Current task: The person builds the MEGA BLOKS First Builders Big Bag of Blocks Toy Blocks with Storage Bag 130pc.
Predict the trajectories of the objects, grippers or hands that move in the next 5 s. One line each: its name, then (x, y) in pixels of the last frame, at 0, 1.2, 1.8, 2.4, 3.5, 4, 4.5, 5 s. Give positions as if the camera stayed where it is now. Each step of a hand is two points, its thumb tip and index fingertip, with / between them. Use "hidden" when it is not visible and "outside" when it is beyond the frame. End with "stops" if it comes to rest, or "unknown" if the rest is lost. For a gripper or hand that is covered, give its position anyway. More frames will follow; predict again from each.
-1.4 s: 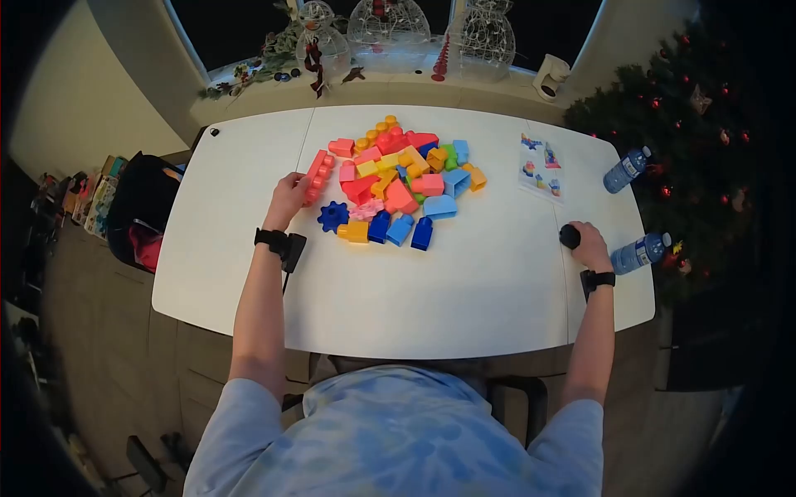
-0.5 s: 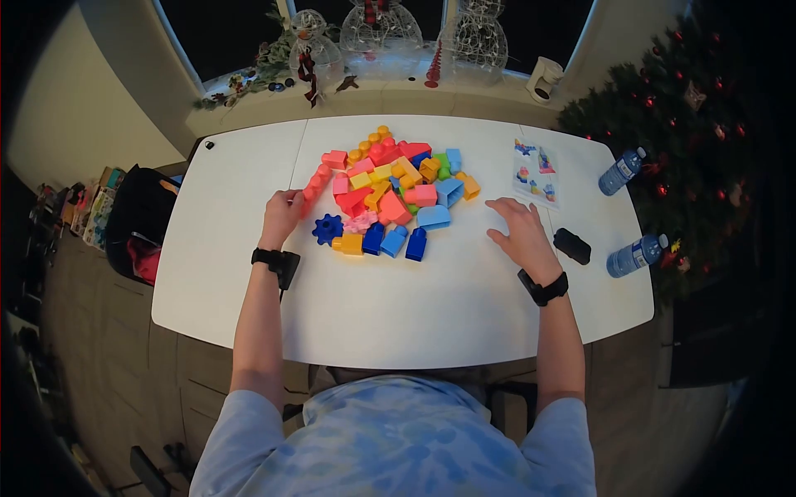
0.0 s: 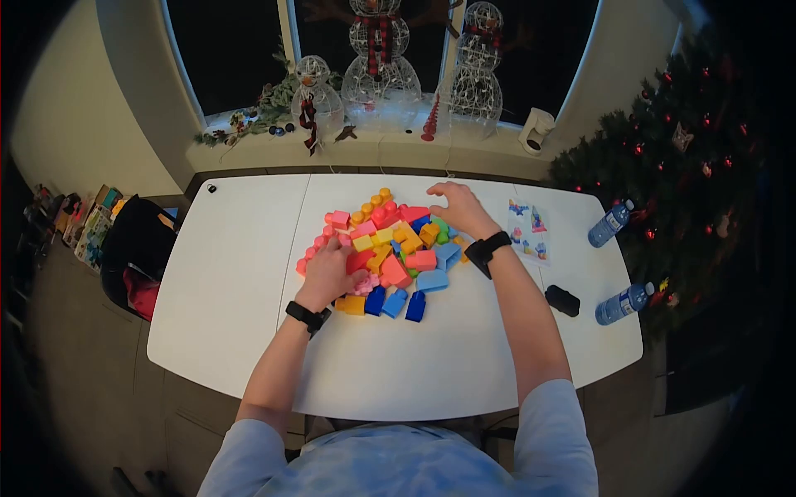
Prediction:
red sloped block: (358, 260) (334, 257) (363, 316) (389, 343) stops
red rectangular block: (387, 216) (382, 208) (479, 312) (434, 345) (419, 347) stops
red sloped block: (415, 214) (415, 214) (415, 214) (415, 214) (415, 214) (404, 206) (461, 312) (446, 343)
left hand: (359, 271)/(352, 250) (326, 260)/(338, 234) (368, 304)/(378, 290) (395, 355)/(396, 330) (400, 357)/(396, 336) stops
right hand: (432, 207)/(430, 190) (389, 212)/(385, 196) (475, 313)/(474, 302) (437, 352)/(441, 334) (424, 207)/(428, 195) (403, 214)/(413, 195) (452, 327)/(468, 300) (438, 356)/(441, 335)

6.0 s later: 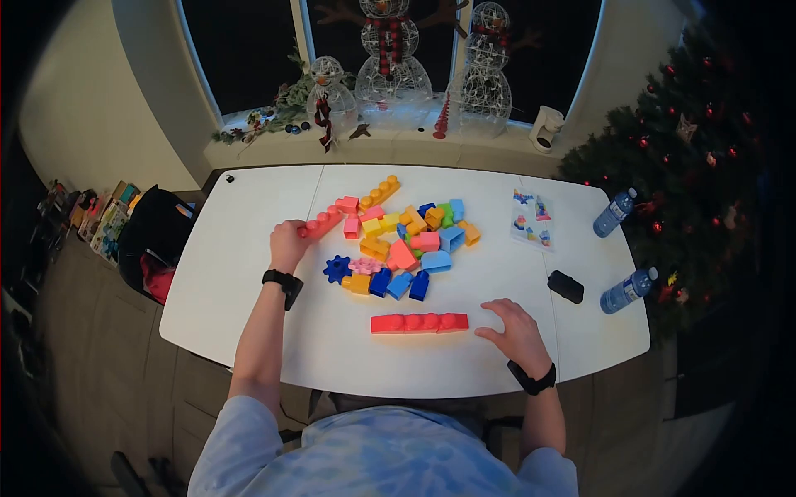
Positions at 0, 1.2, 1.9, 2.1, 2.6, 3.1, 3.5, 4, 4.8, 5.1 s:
long pink four-stud block: (322, 224) (419, 320) (420, 321) (419, 321) (419, 331) stops
red sloped block: (387, 323) (390, 326) (381, 323) (380, 324) (378, 334) stops
long yellow four-stud block: (379, 193) (379, 193) (379, 193) (385, 189) (406, 230) (416, 317) stops
left hand: (311, 236)/(305, 221) (404, 330)/(408, 308) (375, 197)/(364, 186) (375, 197)/(366, 189) (385, 242)/(386, 225) (398, 321)/(402, 307) (395, 343)/(406, 304) (390, 345)/(395, 293) (343, 226)/(345, 204) (347, 207)/(347, 191)
right hand: (477, 328)/(486, 303) (447, 325)/(440, 307) (446, 325)/(440, 309) (446, 327)/(439, 311) (445, 338)/(443, 313) (445, 345)/(447, 305) (441, 340)/(437, 306) stops

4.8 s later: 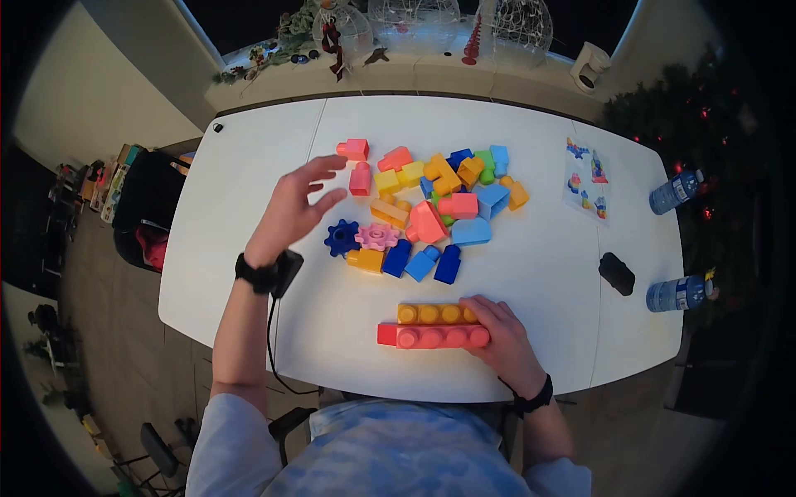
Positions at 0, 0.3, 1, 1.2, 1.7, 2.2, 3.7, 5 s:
long yellow four-stud block: (437, 313) (440, 315) (447, 317) (446, 317) (444, 317) (444, 318) (463, 320) (448, 318)
pink single-stud block: (353, 149) (355, 148) (405, 309) (409, 317) (407, 317) (405, 316) (407, 318) (414, 311)
pink single-stud block: (361, 180) (361, 180) (361, 180) (361, 180) (361, 180) (361, 180) (431, 320) (433, 311)
left hand: (343, 190)/(346, 158) (354, 154)/(354, 132) (404, 328)/(416, 290) (416, 356)/(432, 300) (408, 349)/(426, 297) (410, 352)/(414, 294) (432, 347)/(450, 307) (422, 343)/(422, 273)
right hand: (469, 335)/(467, 298) (469, 338)/(468, 299) (467, 337)/(468, 299) (466, 337)/(467, 297) (466, 338)/(468, 298) (466, 338)/(468, 298) (466, 338)/(468, 298) (463, 184)/(450, 156)

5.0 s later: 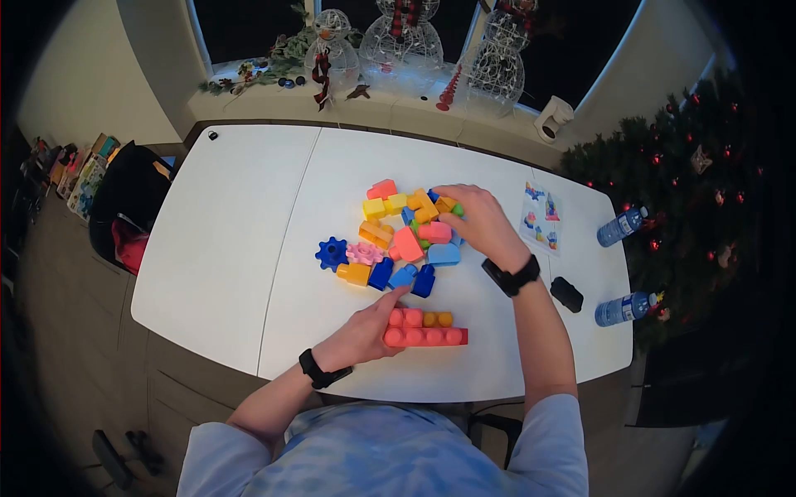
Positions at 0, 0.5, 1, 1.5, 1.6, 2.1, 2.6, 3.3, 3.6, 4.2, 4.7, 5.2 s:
long pink four-stud block: (423, 337) (424, 337) (424, 336) (422, 337) (423, 336) (423, 335) (422, 335) (423, 337) (422, 335) (423, 337) (398, 338) (398, 337)
long yellow four-stud block: (430, 319) (430, 320) (430, 320) (438, 320) (440, 320) (448, 321) (448, 322) hidden hidden hidden hidden hidden
pink single-stud block: (382, 190) (374, 190) (456, 294) (432, 318) (433, 318) (433, 316) (433, 317) (432, 317) (433, 316) (433, 316) hidden hidden
pink single-stud block: (434, 232) (434, 232) (434, 232) (434, 232) (434, 232) (430, 231) (456, 302) (451, 318) (451, 316) (453, 317) hidden hidden
orange-yellow two-stud block: (422, 206) (422, 206) (422, 206) (422, 206) (422, 206) (422, 206) (422, 206) (422, 206) (422, 206) (418, 211) (415, 326) (415, 327)
left hand: (404, 345)/(405, 284) (403, 346)/(407, 287) (405, 345)/(407, 287) (402, 347)/(404, 297) (404, 347)/(405, 301) stops
right hand: (446, 212)/(437, 190) (375, 184)/(369, 183) (455, 304)/(455, 280) (437, 318)/(429, 303) (434, 319)/(426, 305) (434, 234)/(437, 210) (459, 311)/(456, 291) (456, 319)/(448, 308) (457, 314)/(448, 300) (426, 217)/(410, 198) (409, 345)/(411, 305) (409, 348)/(414, 309)

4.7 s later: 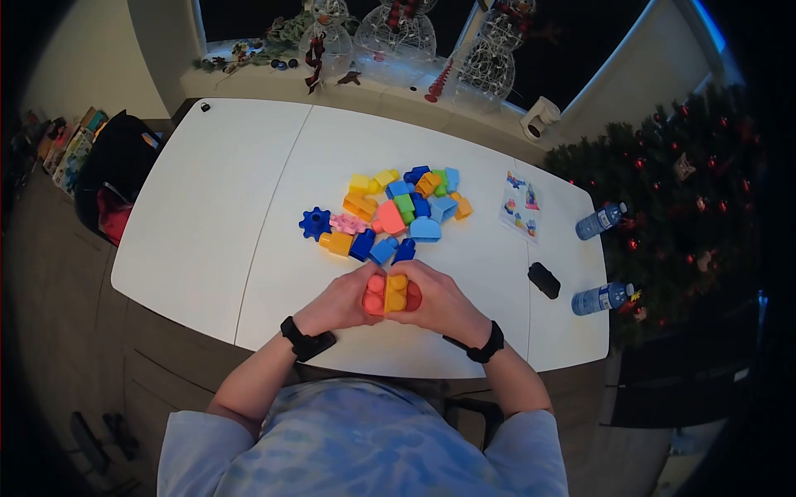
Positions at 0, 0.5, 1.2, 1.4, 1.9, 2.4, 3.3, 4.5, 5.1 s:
long pink four-stud block: (378, 306) (378, 305) (404, 308) (404, 307) (404, 307) (403, 308) (380, 304) stops
orange-yellow two-stud block: (427, 184) (427, 184) (427, 184) (425, 183) (471, 251) (459, 286) (418, 295) stops
left hand: (383, 315)/(384, 272) (384, 314)/(383, 273) (381, 316)/(382, 275) (381, 317)/(382, 275) (381, 314)/(383, 274) (384, 317)/(383, 273) (394, 316)/(393, 271) (366, 309)/(373, 262) (330, 252)/(332, 228)
right hand: (390, 311)/(393, 271) (389, 316)/(395, 276) (428, 176)/(433, 157) (422, 181)/(423, 171) (479, 248)/(482, 233) (464, 287)/(466, 258) (412, 323)/(419, 292) (407, 314)/(407, 268) (401, 313)/(410, 264)

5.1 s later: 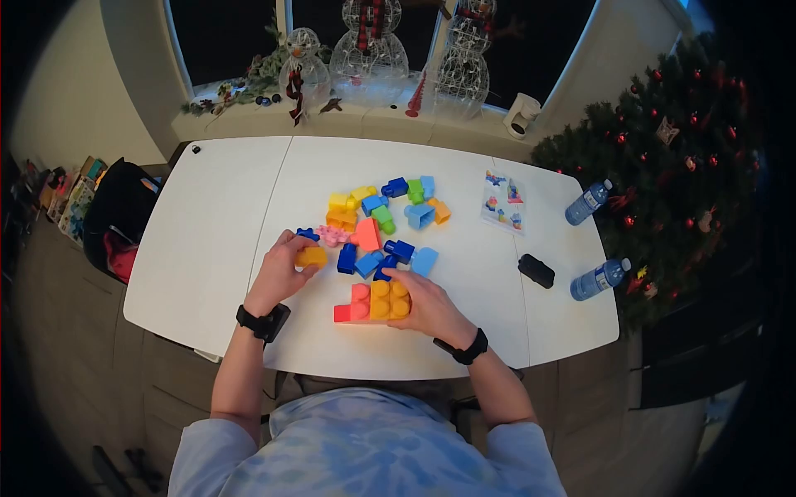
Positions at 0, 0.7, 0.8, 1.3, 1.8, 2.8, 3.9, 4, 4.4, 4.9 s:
long pink four-stud block: (364, 313) (365, 314) (365, 313) (387, 314) stops
orange-yellow single-stud block: (311, 256) (361, 287) stops
orange-yellow single-stud block: (440, 211) (440, 211) (440, 211) (440, 211) (442, 213) (442, 237) (424, 271) (421, 284) stops
left hand: (314, 267)/(313, 245) (362, 294)/(367, 272) (361, 292)/(365, 273) (367, 320)/(362, 281) stops
right hand: (385, 316)/(387, 268) (390, 319)/(388, 271) (390, 318)/(388, 270) (408, 288)/(403, 243) (443, 217)/(436, 202) (348, 224)/(348, 213) (426, 277)/(421, 252) (423, 292)/(416, 269) (420, 297)/(414, 275) (369, 206)/(373, 195)

